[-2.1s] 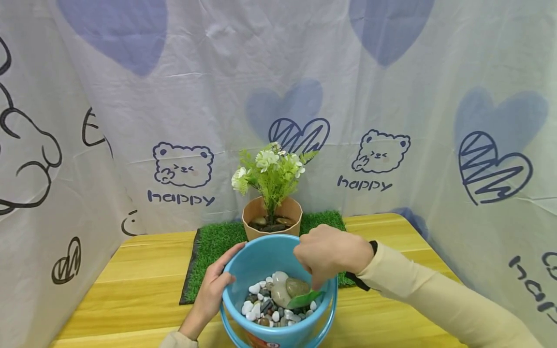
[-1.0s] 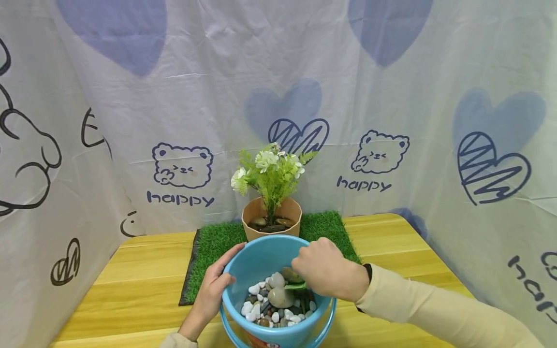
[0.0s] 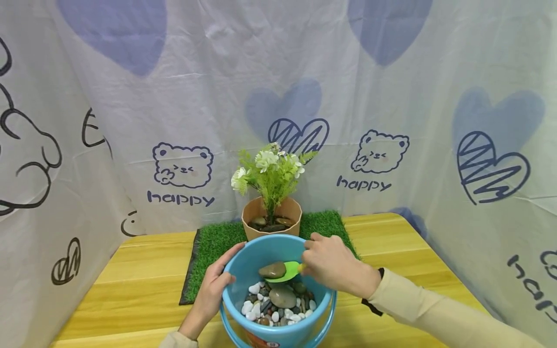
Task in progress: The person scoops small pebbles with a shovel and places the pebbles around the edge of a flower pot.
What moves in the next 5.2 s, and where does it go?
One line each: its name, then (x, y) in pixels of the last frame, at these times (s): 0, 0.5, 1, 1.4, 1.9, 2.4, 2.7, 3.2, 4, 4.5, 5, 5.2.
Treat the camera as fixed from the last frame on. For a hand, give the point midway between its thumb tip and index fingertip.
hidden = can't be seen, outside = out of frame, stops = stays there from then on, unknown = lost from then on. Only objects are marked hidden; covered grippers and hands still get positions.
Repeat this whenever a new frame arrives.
green toy shovel with yellow handle: (292, 269) (283, 269) (279, 269) (278, 267) (278, 268) (281, 264) (288, 254) (291, 234) (284, 221) (280, 223) (287, 219) (289, 216)
large brown pebble: (272, 271) (260, 272) (254, 271) (251, 267) (252, 270) (255, 266) (263, 252) (266, 229) (264, 220) (262, 224) stops
right hand: (304, 267) (297, 266) (291, 263) (290, 261) (291, 262) (295, 259) (302, 250) (302, 234) (293, 223) (289, 224) (297, 217) (299, 212)

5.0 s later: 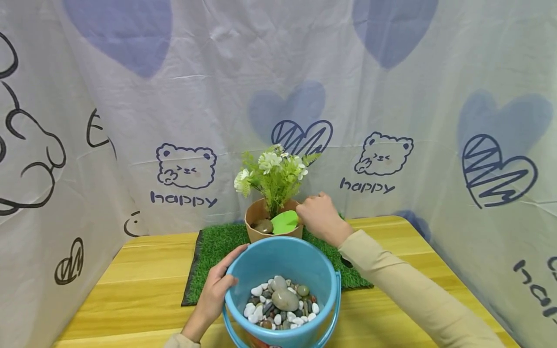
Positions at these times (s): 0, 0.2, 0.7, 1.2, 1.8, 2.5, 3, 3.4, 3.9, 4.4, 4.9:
green toy shovel with yellow handle: (290, 220) (292, 218) (296, 217) (298, 217) (297, 225) (289, 243) (286, 249) (285, 249) (286, 250) (287, 251) (298, 265)
right hand: (300, 218) (302, 214) (306, 214) (307, 218) (308, 227) (303, 243) (302, 249) (303, 250) (303, 250) (303, 251) (315, 264)

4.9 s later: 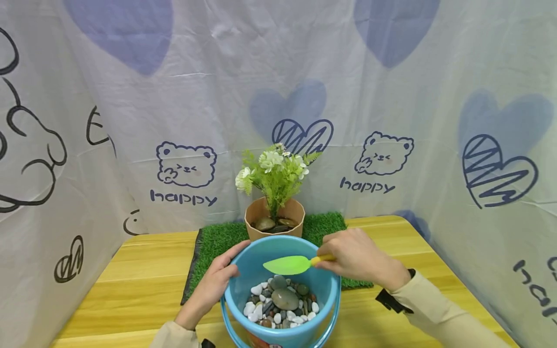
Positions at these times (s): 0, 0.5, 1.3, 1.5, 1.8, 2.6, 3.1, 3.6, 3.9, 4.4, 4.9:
green toy shovel with yellow handle: (298, 264) (302, 291) (301, 298) (302, 298) (301, 300) (300, 298) (300, 301) (306, 304) (306, 297) (295, 284) (289, 281)
large grey-beige pebble: (285, 299) (285, 299) (285, 291) (285, 291) (283, 292) (278, 290) (286, 296) (288, 296) (286, 291) (273, 281) (270, 278)
right hand: (316, 263) (321, 276) (316, 279) (317, 278) (316, 285) (315, 287) (317, 287) (316, 284) (317, 285) (308, 278) (303, 273)

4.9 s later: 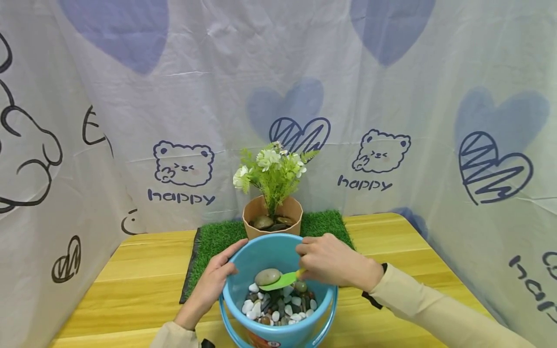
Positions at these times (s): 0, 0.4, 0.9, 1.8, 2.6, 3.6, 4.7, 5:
green toy shovel with yellow handle: (287, 279) (286, 274) (284, 269) (281, 265) (288, 257) (288, 260) (293, 253) (294, 238)
large grey-beige pebble: (268, 276) (268, 273) (266, 270) (258, 264) (264, 253) (265, 253) (271, 248) (272, 229)
right hand: (300, 271) (299, 267) (296, 261) (294, 258) (301, 254) (302, 257) (306, 251) (307, 238)

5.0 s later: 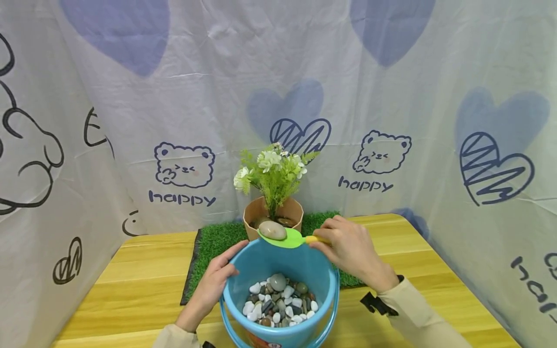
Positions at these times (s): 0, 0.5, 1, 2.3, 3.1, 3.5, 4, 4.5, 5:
green toy shovel with yellow handle: (295, 239) (295, 228) (296, 226) (297, 222) (296, 224) (302, 224) (313, 222) (326, 231) (335, 242)
large grey-beige pebble: (272, 230) (276, 220) (279, 217) (287, 224) stops
right hand: (307, 239) (305, 229) (305, 229) (307, 225) (309, 229) (313, 228) (321, 229) (333, 239) (341, 250)

